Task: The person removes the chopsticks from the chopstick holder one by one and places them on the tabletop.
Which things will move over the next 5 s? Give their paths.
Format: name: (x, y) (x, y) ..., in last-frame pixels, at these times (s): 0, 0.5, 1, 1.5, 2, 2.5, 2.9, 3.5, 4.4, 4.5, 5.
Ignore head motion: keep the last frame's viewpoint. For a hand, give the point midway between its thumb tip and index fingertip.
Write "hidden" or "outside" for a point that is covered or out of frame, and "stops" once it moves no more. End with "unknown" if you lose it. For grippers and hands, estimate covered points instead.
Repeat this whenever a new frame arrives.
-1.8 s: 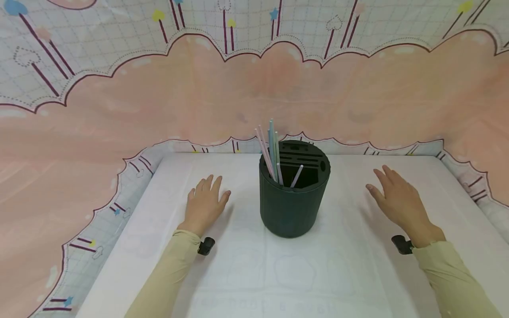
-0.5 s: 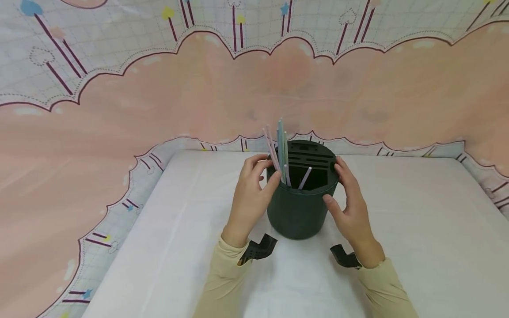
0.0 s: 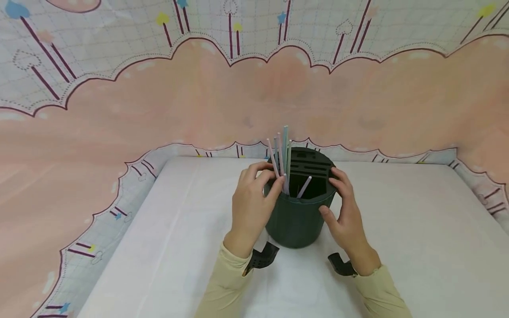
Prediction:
pink chopstick: (275, 164) (275, 169) (275, 179) (207, 190) (245, 194) (249, 201) (248, 211) (251, 225) (253, 234) stops
left hand: (275, 180) (277, 181) (276, 183) (205, 176) (239, 171) (247, 182) (246, 187) (247, 201) (251, 181) (255, 178) (267, 172)

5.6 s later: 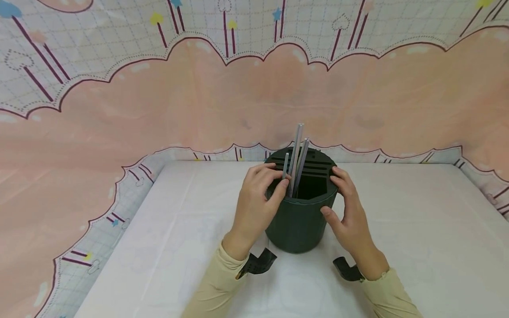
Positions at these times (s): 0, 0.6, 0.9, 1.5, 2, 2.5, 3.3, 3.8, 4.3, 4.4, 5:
blue chopstick: (285, 170) (272, 171) (262, 173) (193, 168) (218, 168) (251, 196) (253, 222) (251, 227) stops
left hand: (282, 179) (273, 178) (261, 176) (181, 160) (211, 156) (246, 169) (250, 194) (250, 205) (250, 186) (249, 179) (262, 161)

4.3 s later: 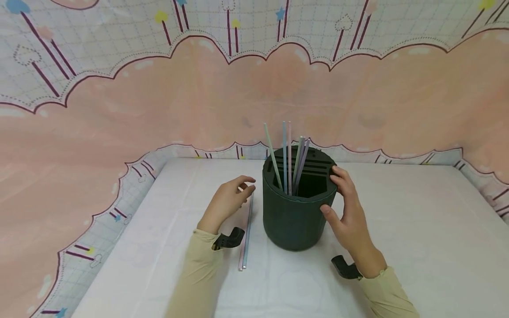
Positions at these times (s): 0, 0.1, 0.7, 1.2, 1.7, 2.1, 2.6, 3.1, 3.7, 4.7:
green chopstick: (274, 157) (274, 157) (274, 157) (281, 162) (276, 171) (250, 171) (187, 173) (234, 189) (239, 199) (242, 225)
left hand: (250, 184) (249, 177) (263, 159) (278, 168) (280, 179) (254, 171) (198, 163) (232, 168) (239, 182) (243, 201)

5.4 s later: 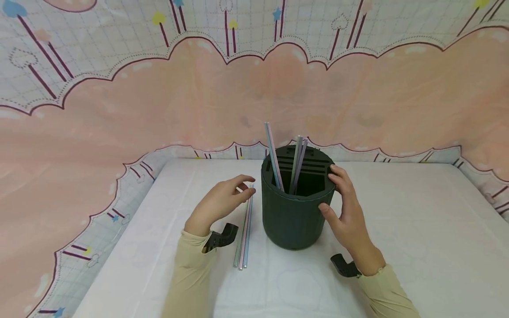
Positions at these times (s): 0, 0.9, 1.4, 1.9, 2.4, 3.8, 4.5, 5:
blue chopstick: (273, 157) (273, 157) (272, 160) (258, 156) (216, 154) (233, 202) (239, 219) (240, 221)
left hand: (250, 186) (271, 163) (271, 167) (263, 164) (221, 156) (232, 183) (239, 200) (232, 189)

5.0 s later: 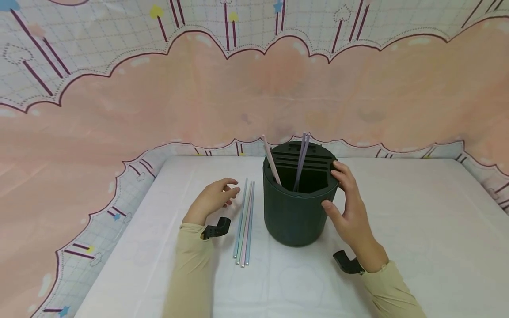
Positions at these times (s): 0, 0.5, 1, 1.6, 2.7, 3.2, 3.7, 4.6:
green chopstick: (272, 163) (272, 163) (272, 163) (277, 172) (232, 163) (199, 168) (241, 180) (236, 201)
left hand: (234, 186) (249, 167) (266, 160) (278, 180) (224, 158) (186, 156) (238, 163) (234, 176)

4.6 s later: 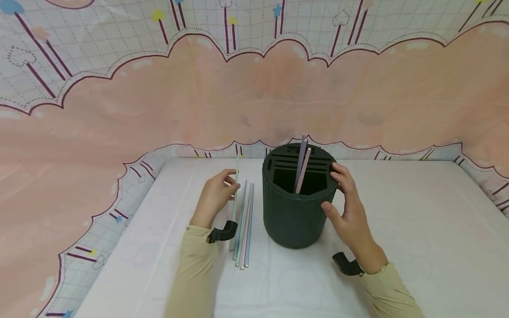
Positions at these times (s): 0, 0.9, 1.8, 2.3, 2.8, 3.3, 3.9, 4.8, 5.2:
green chopstick: (235, 203) (236, 216) stops
pink chopstick: (304, 170) (304, 170) (304, 170) (304, 170) (298, 168) (275, 167) (197, 158) (238, 172) (232, 189)
left hand: (233, 179) (234, 193) (260, 164) (295, 182) (292, 192) (280, 181) (207, 157) (238, 169) (231, 178)

